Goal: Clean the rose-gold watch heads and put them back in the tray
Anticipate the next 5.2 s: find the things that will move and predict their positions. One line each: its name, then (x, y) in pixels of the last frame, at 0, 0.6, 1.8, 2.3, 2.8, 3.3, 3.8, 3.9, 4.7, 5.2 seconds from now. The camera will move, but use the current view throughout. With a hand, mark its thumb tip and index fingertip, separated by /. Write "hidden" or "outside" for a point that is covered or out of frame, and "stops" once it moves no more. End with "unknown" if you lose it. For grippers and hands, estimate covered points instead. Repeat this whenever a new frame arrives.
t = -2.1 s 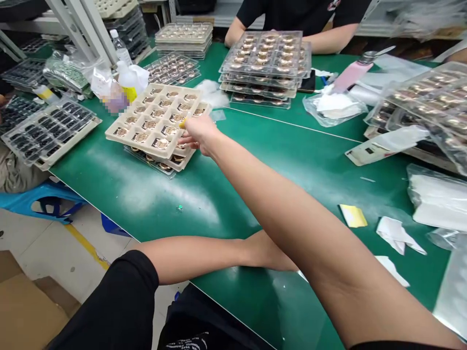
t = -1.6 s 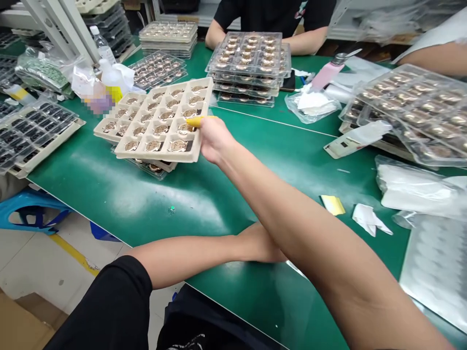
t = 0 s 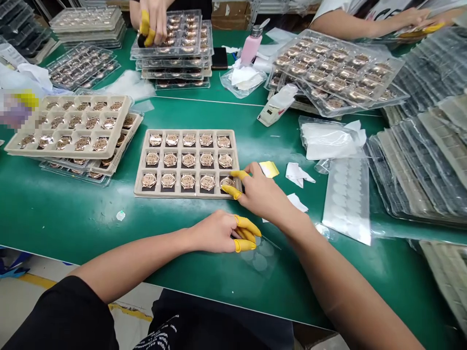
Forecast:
rose-gold watch head: (227, 183) (252, 221) (243, 208) (243, 210) (244, 211) (243, 211) (244, 211) (244, 211) (243, 210) (241, 208)
small white wipe: hidden hidden (317, 179) (284, 196) (274, 196) (297, 172) (295, 82) (295, 83) (266, 200) (258, 202)
left hand: (251, 249)/(260, 239) (257, 241)/(251, 211) (249, 225)/(243, 200) (250, 226)/(243, 200) (249, 227)/(244, 201) (248, 227)/(245, 202) (246, 227)/(247, 205) (246, 227)/(247, 205) (248, 226)/(246, 202) (246, 224)/(244, 200)
right hand: (231, 187)/(233, 181) (248, 218)/(251, 196) (317, 186)/(320, 185) (289, 203)/(287, 201) (268, 200)/(269, 186) (291, 169)/(295, 167) (299, 80)/(304, 90) (299, 82)/(306, 95) (260, 191)/(266, 190) (255, 206)/(251, 207)

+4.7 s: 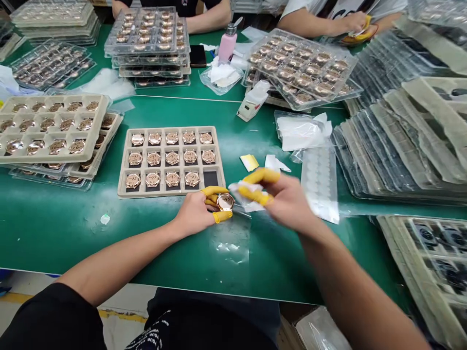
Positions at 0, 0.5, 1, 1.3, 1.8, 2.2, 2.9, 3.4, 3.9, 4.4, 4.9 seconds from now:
small white wipe: (244, 190) (240, 193) (254, 182) (231, 201) (229, 202) (228, 199) (223, 198) (247, 190) (255, 200) (252, 206) (250, 203)
right hand: (238, 182)/(244, 181) (236, 197)/(232, 198) (250, 186)/(250, 183) (235, 206)/(229, 206) (234, 204)/(229, 202) (228, 200)/(226, 201) (230, 196)/(228, 198) (245, 188)/(249, 182) (237, 199)/(234, 195) (232, 199)/(225, 199) (230, 199)/(227, 198)

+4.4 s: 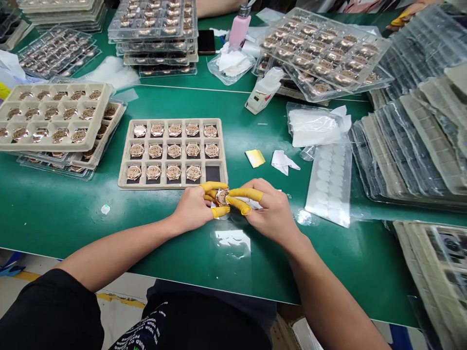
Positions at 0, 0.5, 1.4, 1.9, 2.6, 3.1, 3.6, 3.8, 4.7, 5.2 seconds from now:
small white wipe: (252, 203) (251, 201) (283, 183) stops
right hand: (233, 196)/(226, 195) (232, 195)/(228, 194) (247, 198)/(243, 187) (256, 197)/(253, 200) (248, 197)/(242, 198) (231, 197)/(233, 195) (226, 199)/(230, 197) (224, 197)/(229, 196) (230, 195)/(232, 192) (259, 182)/(257, 179)

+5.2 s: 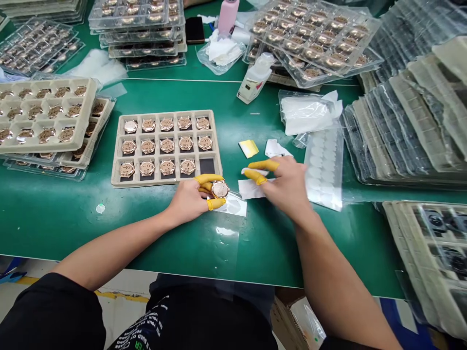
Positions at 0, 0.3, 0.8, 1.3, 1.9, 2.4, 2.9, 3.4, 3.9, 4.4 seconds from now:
rose-gold watch head: (219, 189) (219, 188) (221, 188) (218, 190) (218, 190) (218, 187) (217, 187) (217, 187) (220, 188) (207, 169)
small yellow pad: (249, 148) (247, 146) (239, 192) (221, 184) (219, 190) (226, 192) (232, 195) (230, 185) (259, 158) (259, 158)
left hand: (224, 204)/(224, 181) (224, 205)/(223, 181) (225, 204)/(224, 180) (223, 203)/(223, 182) (222, 203)/(223, 181) (224, 202)/(221, 180) (224, 201)/(221, 180) (222, 202)/(220, 180) (226, 201)/(224, 176) (228, 206)/(225, 200)
right hand: (253, 173)/(251, 170) (256, 157)/(257, 149) (249, 180)/(236, 184) (237, 180)/(223, 187) (232, 184)/(217, 192) (239, 189)/(223, 192) (238, 188)/(229, 193) (228, 188)/(232, 191) (220, 185)/(222, 169) (205, 164)/(203, 162)

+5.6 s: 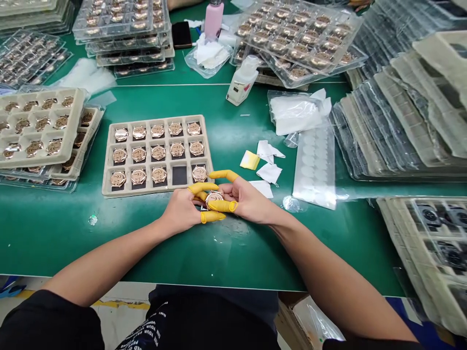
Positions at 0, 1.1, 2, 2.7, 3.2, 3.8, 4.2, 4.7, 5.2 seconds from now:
rose-gold watch head: (215, 200) (210, 192) (209, 192) (211, 193) (217, 202) (214, 196) stops
crumpled white wipe: (269, 151) (220, 192) (225, 189) (238, 165) stops
left hand: (221, 220)/(219, 190) (218, 206)/(214, 183) (217, 206)/(213, 183) (217, 206)/(214, 184) (220, 213)/(224, 193) (222, 212)/(217, 185) (219, 212)/(216, 184) stops
right hand: (210, 212)/(208, 182) (215, 187)/(213, 188) (213, 186)/(214, 188) (236, 175)/(235, 162) (231, 193)/(227, 194) (238, 175)/(240, 176) (215, 193)/(219, 194) stops

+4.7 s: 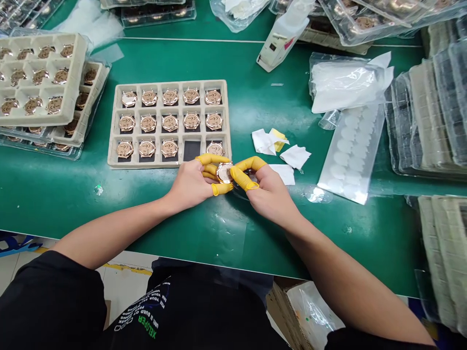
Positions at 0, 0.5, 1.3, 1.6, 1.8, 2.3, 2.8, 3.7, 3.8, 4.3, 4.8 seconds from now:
crumpled white wipe: (263, 142) (263, 142) (274, 135) (304, 122) stops
small yellow pad: (279, 139) (279, 139) (279, 139) (279, 139) (277, 139) (273, 146) (237, 173) (230, 183) (230, 185) (237, 187) (276, 143)
right hand: (229, 172)/(233, 175) (229, 171)/(232, 175) (269, 133)/(271, 132) (281, 146)/(289, 133) (271, 152)/(281, 139) (260, 148)/(267, 143) (234, 176)/(235, 174) (245, 182)/(229, 187) (245, 184)/(229, 189) (246, 180)/(232, 185) (237, 174)/(235, 153)

